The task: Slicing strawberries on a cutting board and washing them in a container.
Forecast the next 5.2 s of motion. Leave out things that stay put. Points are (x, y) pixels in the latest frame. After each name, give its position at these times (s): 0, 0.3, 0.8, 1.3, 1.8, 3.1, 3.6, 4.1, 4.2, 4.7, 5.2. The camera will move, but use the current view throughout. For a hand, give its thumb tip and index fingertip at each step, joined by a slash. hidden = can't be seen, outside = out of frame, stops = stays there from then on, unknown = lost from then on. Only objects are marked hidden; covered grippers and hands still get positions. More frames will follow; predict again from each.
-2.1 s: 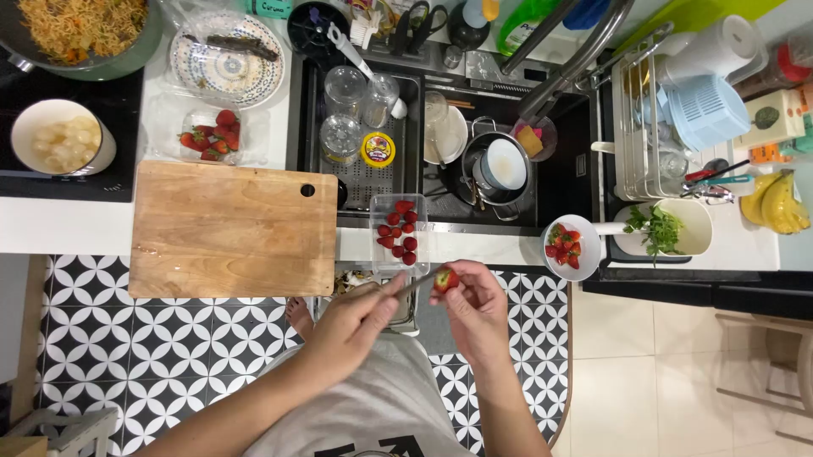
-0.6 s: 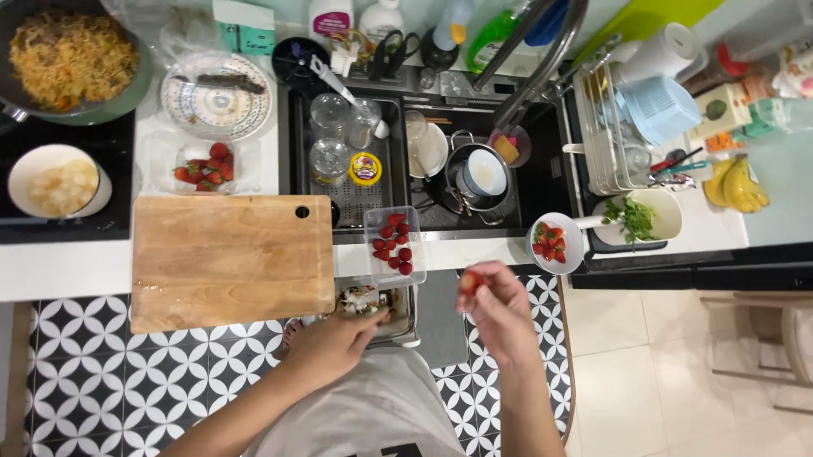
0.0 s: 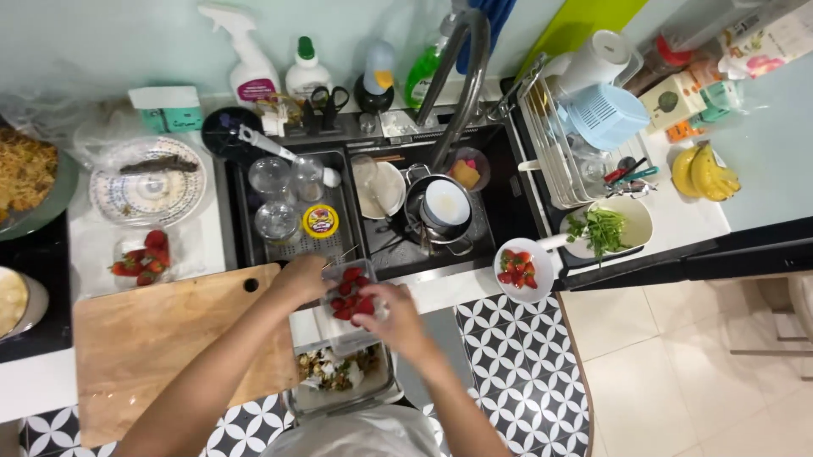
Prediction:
small knife with wooden handle: (343, 254) (368, 208) (386, 212) (403, 217) (386, 219) (392, 211) (391, 192) (388, 168) (401, 177) (389, 180) (402, 228)
clear plastic container of hulled strawberries: (351, 298) (397, 261) (441, 218) (454, 248) (436, 254) (419, 207) (405, 199) (388, 173) (388, 177) (394, 187) (433, 209)
left hand: (336, 281)/(325, 268) (368, 220)/(359, 235) (387, 187)/(395, 170) (420, 207)/(422, 210) (403, 232)/(395, 240) (397, 225)/(403, 204) (383, 224)/(385, 199) (376, 201)/(366, 159) (388, 209)/(374, 165) (399, 205)/(379, 200) (403, 225)/(407, 207)
right hand: (357, 319)/(364, 291) (416, 262)/(413, 254) (458, 221)/(458, 221) (468, 260)/(466, 264) (453, 265)/(451, 257) (406, 222)/(410, 190) (421, 189)/(408, 176) (377, 175)/(382, 168) (378, 178)/(381, 167) (377, 184)/(385, 173) (425, 217)/(420, 194)

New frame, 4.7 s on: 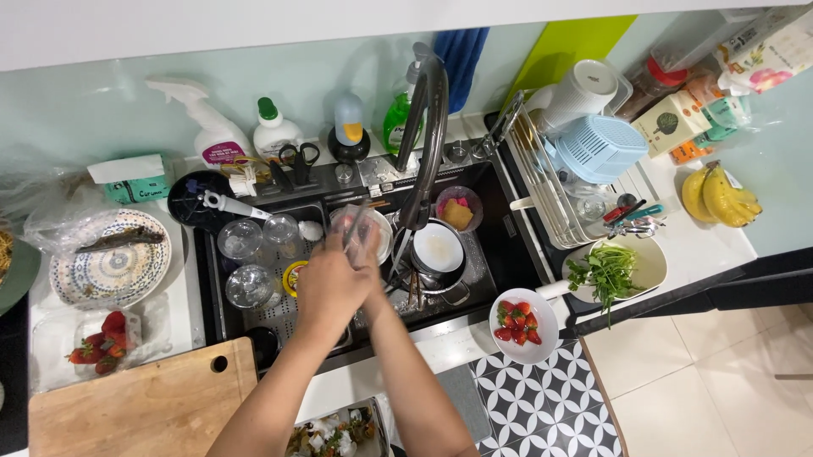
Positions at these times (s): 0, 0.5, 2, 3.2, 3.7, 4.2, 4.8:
small knife with wooden handle: (353, 228) (379, 271) (360, 231) (334, 219) (331, 226) (308, 215) (211, 334)
clear plastic container of hulled strawberries: (357, 236) (407, 252) (358, 229) (320, 235) (315, 245) (291, 237) (266, 293)
left hand: (364, 256)/(345, 250) (379, 268)/(384, 247) (355, 254)/(355, 235) (357, 267)/(333, 223) (350, 263)/(336, 236) (348, 259)/(322, 236) (242, 331)/(249, 318)
right hand: (344, 230)/(354, 217) (401, 261)/(395, 235) (362, 227)/(375, 206) (313, 259)/(324, 226) (318, 263)/(321, 241) (305, 243)/(299, 210) (345, 192)/(337, 202)

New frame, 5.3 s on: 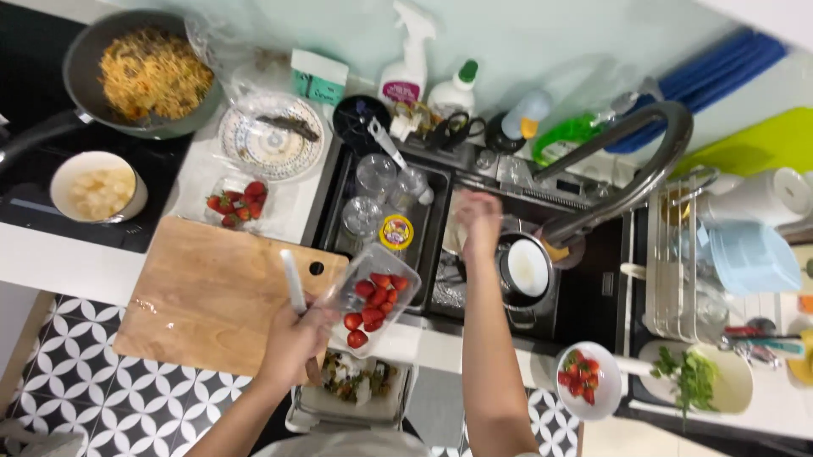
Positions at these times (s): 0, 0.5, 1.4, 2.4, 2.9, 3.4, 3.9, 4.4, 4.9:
small knife with wooden handle: (296, 292) (356, 288) (216, 306) (233, 310) (233, 307) (251, 295) (161, 285) (155, 262) (166, 272)
clear plastic container of hulled strawberries: (371, 298) (397, 315) (401, 329) stops
strawberry: hidden hidden (289, 286) (259, 285) (263, 282) (264, 283) (256, 279) (187, 253) (182, 254)
left hand: (319, 308)/(322, 309) (364, 311)/(342, 301) (198, 351)/(199, 334) (217, 365)/(216, 314) (217, 364)/(215, 316) (229, 354)/(232, 305) (159, 317)/(156, 308) (168, 262)/(163, 252) (168, 295)/(164, 284)
right hand: (473, 199)/(473, 199) (435, 302)/(433, 293) (278, 298)/(282, 289) (242, 296)/(247, 282) (251, 292)/(254, 284) (257, 291)/(259, 284) (243, 291)/(242, 268) (246, 296)/(248, 274) (430, 324)/(434, 311)

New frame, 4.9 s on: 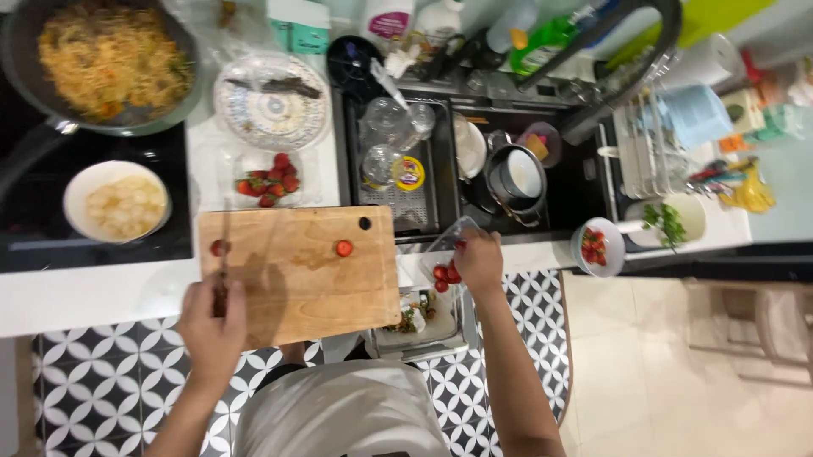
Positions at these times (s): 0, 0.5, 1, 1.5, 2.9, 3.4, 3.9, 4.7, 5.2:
small knife with wooden handle: (222, 263) (241, 291) (266, 281) (271, 275) (228, 243) (269, 273) (270, 280) (274, 281) (225, 281)
strawberry: hidden (314, 249) (265, 257) (267, 255) hidden (208, 267) stops
strawberry: hidden hidden hidden hidden hidden (317, 271) (280, 258) stops
left hand: (235, 283)/(223, 275) (250, 332)/(228, 304) (271, 334)/(253, 293) (275, 326)/(260, 283) (223, 277)/(208, 263) (269, 317)/(257, 291) (273, 333)/(258, 295) (278, 335)/(263, 299) (239, 324)/(218, 298)
right hand: (462, 249)/(462, 237) (310, 259)/(314, 243) (275, 265)/(274, 253) (280, 262)/(278, 252) (448, 244)/(444, 239) (316, 280)/(321, 258) (282, 261)/(284, 254) (286, 262)/(287, 255) (278, 264)/(270, 245)

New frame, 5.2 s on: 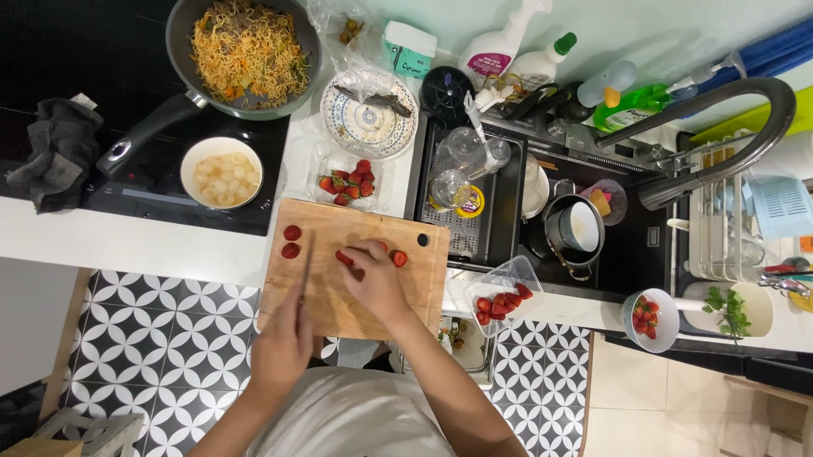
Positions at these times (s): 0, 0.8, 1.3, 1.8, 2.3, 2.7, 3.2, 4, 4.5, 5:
small knife with wooden handle: (306, 269) (262, 260) (341, 296) (354, 293) (354, 305) (351, 293) (359, 299) (381, 292) (346, 298) (271, 280)
strawberry: (344, 258) (306, 240) (361, 272) (369, 273) (355, 251) (305, 241) stops
strawberry: hidden hidden hidden hidden hidden hidden hidden hidden (433, 271) (311, 241)
left hand: (307, 311)/(296, 283) (266, 295)/(254, 277) (331, 341)/(329, 300) (337, 346)/(343, 304) (345, 339)/(347, 303) (338, 328)/(347, 295) (329, 346)/(340, 310) (366, 324)/(372, 296) (344, 317)/(346, 291) (274, 309)/(267, 287)
right hand: (349, 265)/(348, 246) (300, 253)/(303, 223) (354, 278)/(361, 266) (368, 280)/(372, 270) (348, 256)/(352, 242) (350, 263)/(353, 236) (488, 275)/(483, 267) (518, 294)/(512, 279) (436, 277)/(437, 260) (310, 248)/(313, 228)

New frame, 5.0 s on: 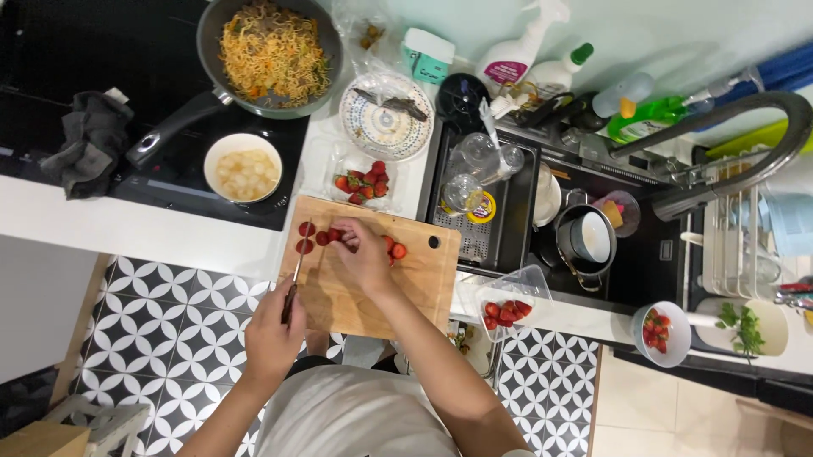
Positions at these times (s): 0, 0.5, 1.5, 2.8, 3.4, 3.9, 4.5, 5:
small knife with wooden handle: (296, 270) (344, 282) (402, 288) (299, 248) (408, 304) (407, 289) (390, 281) (388, 287)
strawberry: (335, 235) (399, 258) (416, 266) (325, 253) (331, 257) stops
strawberry: hidden hidden hidden hidden hidden hidden (488, 300) (412, 273)
left hand: (297, 299)/(292, 278) (334, 313)/(332, 283) (383, 326)/(399, 286) (298, 285)/(288, 258) (376, 338)/(392, 308) (380, 325)/(393, 294) (374, 322)/(378, 286) (377, 326)/(379, 294)
right hand: (332, 243)/(337, 223) (392, 263)/(405, 249) (422, 275)/(425, 269) (320, 269)/(331, 241) (516, 318)/(518, 309) (513, 313)/(511, 299) (480, 308)/(495, 299) (407, 284)/(417, 268)

